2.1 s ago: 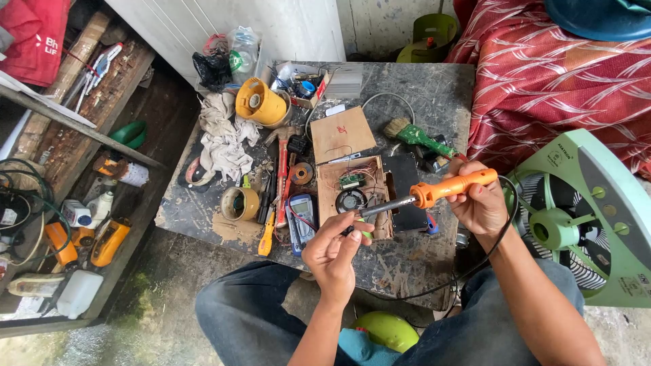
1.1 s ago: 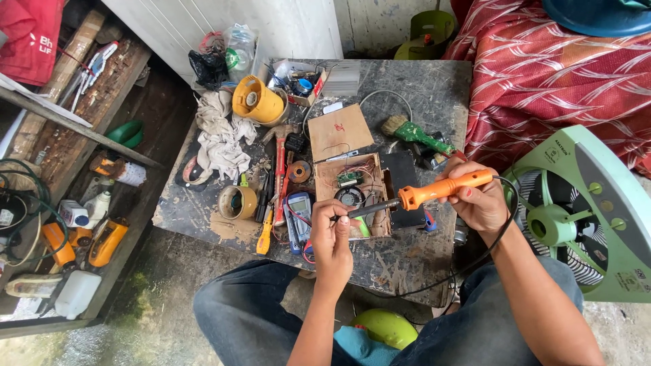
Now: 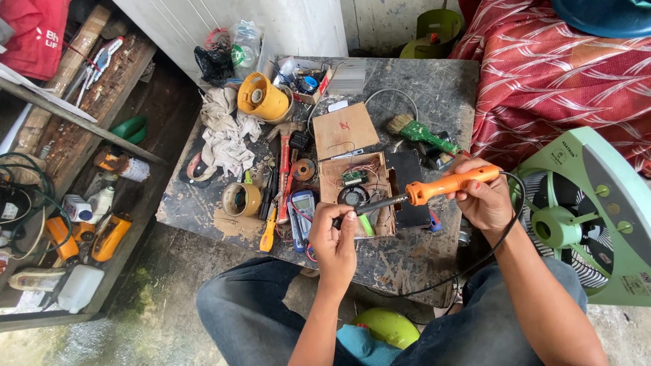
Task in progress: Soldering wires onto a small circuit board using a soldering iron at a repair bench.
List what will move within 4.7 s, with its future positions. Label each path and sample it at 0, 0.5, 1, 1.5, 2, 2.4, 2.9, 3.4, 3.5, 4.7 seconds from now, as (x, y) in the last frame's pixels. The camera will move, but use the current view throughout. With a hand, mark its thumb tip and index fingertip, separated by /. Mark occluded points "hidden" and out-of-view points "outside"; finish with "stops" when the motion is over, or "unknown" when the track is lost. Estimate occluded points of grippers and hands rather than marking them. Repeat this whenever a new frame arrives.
orange-handled soldering iron: (431, 189) (427, 188) (431, 188) (429, 188) (433, 188) (434, 189) (437, 193) (432, 195) (431, 195) (445, 205)
small dark metal tool: (337, 223) (339, 219) (336, 225) (336, 229) (335, 232) (336, 233) (338, 235) (333, 236) (333, 236) (343, 243)
left hand: (349, 212)/(354, 211) (344, 211)/(354, 218) (352, 217)/(361, 218) (351, 215)/(355, 219) (350, 219)/(359, 220) (354, 221)/(362, 219) (358, 220)/(361, 222) (350, 219)/(355, 220) (349, 218)/(353, 219) (359, 233)/(365, 245)
right hand: (472, 182)/(459, 170) (467, 179)/(455, 169) (471, 174)/(457, 166) (467, 175)/(455, 168) (473, 174)/(459, 167) (475, 175)/(460, 167) (477, 182)/(466, 169) (470, 186)/(458, 177) (469, 190)/(460, 179) (484, 206)/(478, 189)

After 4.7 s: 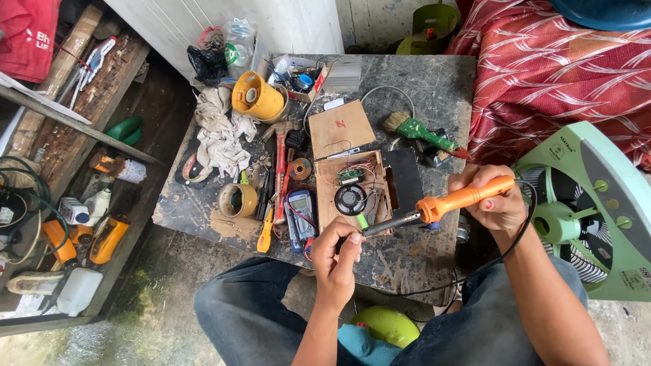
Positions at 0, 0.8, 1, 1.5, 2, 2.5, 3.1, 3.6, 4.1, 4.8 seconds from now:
orange-handled soldering iron: (444, 204) (446, 206) (447, 206) (446, 206) (437, 200) (428, 193) (429, 192) (434, 193) (432, 193) (437, 189)
left hand: (356, 235)/(362, 246) (355, 239)/(366, 246) (358, 240)/(365, 248) (362, 241)/(364, 250) (360, 246)/(365, 249) (360, 235)/(359, 235) (360, 234)/(359, 235) (352, 225)/(354, 226) (351, 224)/(356, 235) (360, 231)/(358, 217)
right hand: (482, 205)/(477, 188) (487, 204)/(479, 186) (487, 204)/(480, 186) (487, 202)/(478, 185) (474, 183)/(457, 171) (462, 172)/(448, 169) (462, 171)/(448, 168) (467, 196)/(462, 170) (473, 184)/(454, 172) (471, 173)/(460, 175)

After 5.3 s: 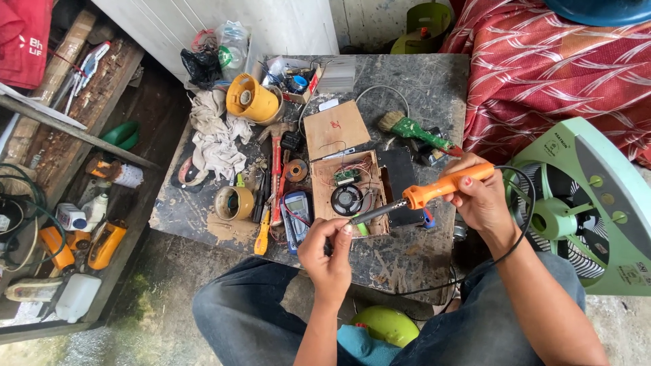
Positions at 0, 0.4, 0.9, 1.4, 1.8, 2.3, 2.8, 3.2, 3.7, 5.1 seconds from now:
orange-handled soldering iron: (427, 192) (433, 189) (434, 191) (435, 190) (458, 171) (448, 178) (440, 187) (435, 192) (431, 193) (406, 161)
small dark metal tool: (329, 247) (332, 247) (331, 246) (335, 241) (335, 241) (334, 241) (334, 241) (334, 246) (329, 242) (337, 180)
left hand: (346, 227)/(349, 223) (359, 231)/(357, 224) (354, 226)/(355, 225) (356, 227)/(357, 231) (335, 226)/(338, 228) (344, 222)/(349, 222) (357, 222)/(357, 212) (354, 229)/(355, 225) (349, 225)/(351, 224) (344, 180)/(337, 172)
right hand: (460, 179)/(448, 174) (468, 177)/(457, 172) (468, 179)/(456, 173) (469, 176)/(458, 173) (496, 161)/(485, 158) (481, 165)/(474, 163) (473, 169)/(462, 166) (469, 179)/(456, 171) (466, 184)/(456, 173) (426, 146)/(426, 154)

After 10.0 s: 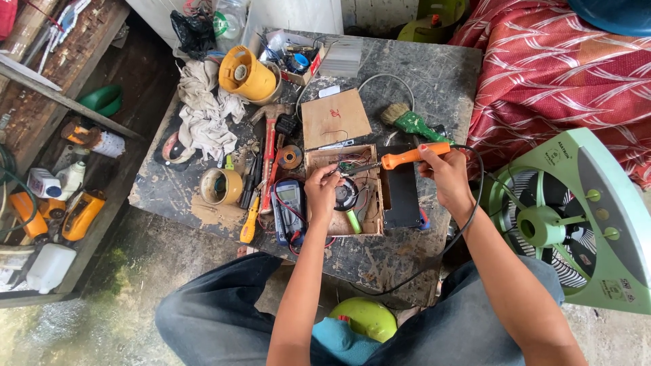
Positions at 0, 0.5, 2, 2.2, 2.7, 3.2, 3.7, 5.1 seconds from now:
orange-handled soldering iron: (400, 159) (399, 158) (399, 158) (398, 158) (400, 157) (402, 156) (399, 157) (419, 154)
right hand: (420, 146)/(421, 152) (422, 145)/(421, 151) (418, 146)/(420, 152) (417, 147)/(419, 151) (418, 145)/(419, 149) (422, 144)/(422, 148) (419, 145)/(420, 149) (442, 143)/(442, 147)

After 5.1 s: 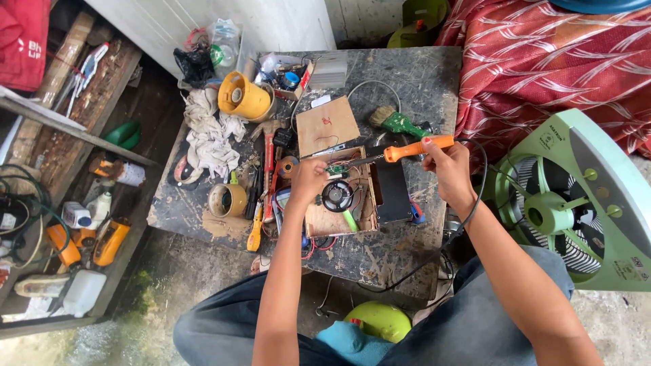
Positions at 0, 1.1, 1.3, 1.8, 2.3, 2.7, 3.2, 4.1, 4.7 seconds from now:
orange-handled soldering iron: (403, 151) (392, 147) (391, 148) (394, 145) (384, 150) (384, 153) stops
small green circuit board: (337, 171) (328, 178) (334, 174) (331, 159) (327, 171) (328, 174) (331, 178) stops
left hand: (329, 177)/(328, 167) (305, 172)/(300, 164) (336, 182)/(330, 172) (330, 164)/(324, 156) (317, 168)/(326, 170) (317, 172)/(322, 167) (322, 176)/(325, 168) stops
right hand: (422, 139)/(423, 142) (412, 132)/(416, 138) (410, 133)/(413, 139) (423, 132)/(419, 139) (408, 136)/(408, 141) (400, 143)/(403, 141) (392, 147)/(399, 145) stops

